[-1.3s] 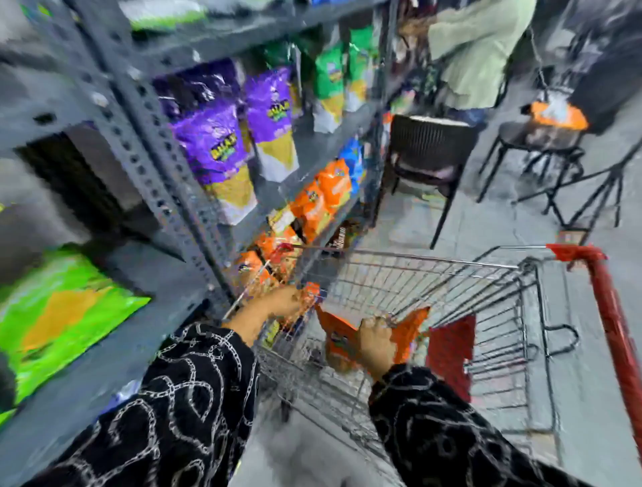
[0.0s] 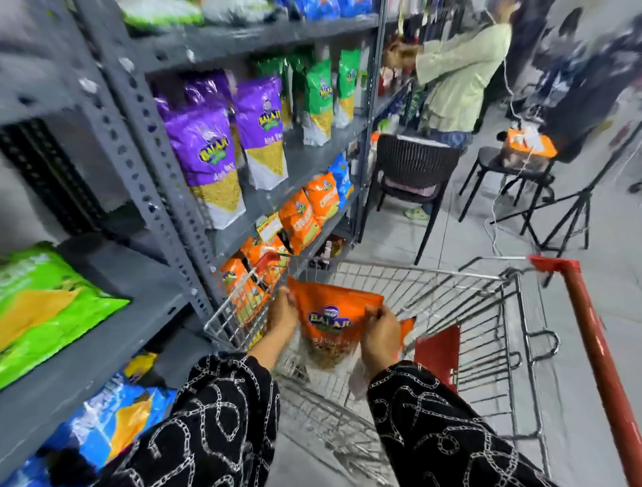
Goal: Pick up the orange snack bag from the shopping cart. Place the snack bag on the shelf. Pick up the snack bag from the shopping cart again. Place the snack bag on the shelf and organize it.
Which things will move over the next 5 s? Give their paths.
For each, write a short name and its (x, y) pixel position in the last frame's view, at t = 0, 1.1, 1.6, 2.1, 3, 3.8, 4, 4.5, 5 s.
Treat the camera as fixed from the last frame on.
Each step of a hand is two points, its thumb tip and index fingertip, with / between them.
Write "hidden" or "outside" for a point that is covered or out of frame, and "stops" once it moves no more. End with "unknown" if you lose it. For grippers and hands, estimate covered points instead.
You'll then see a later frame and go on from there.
orange Balaji Tikha Mitha Mix snack bag: (401, 336) hidden hidden hidden (391, 354) (381, 343) (381, 329) (369, 230) outside

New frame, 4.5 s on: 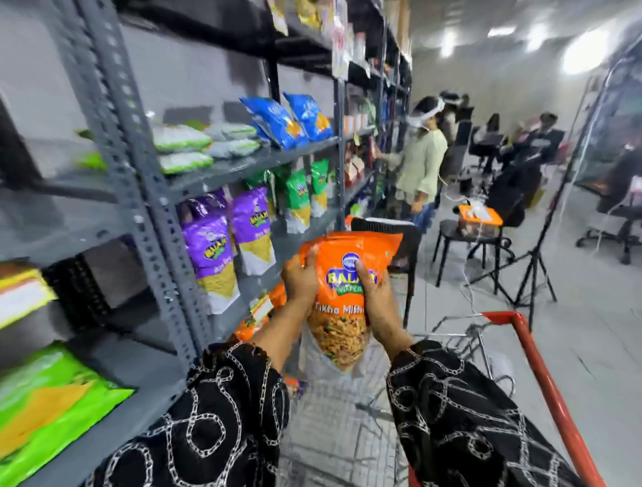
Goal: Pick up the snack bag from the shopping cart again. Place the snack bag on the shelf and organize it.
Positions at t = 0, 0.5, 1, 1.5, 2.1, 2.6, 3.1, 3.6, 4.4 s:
orange Balaji Tikha Mitha Mix snack bag: (344, 301) (117, 132) outside outside outside outside outside outside outside
left hand: (315, 248)/(320, 262) outside/(17, 43) outside outside unknown
right hand: (354, 265)/(358, 264) (107, 27)/(157, 72) outside outside outside outside outside outside outside

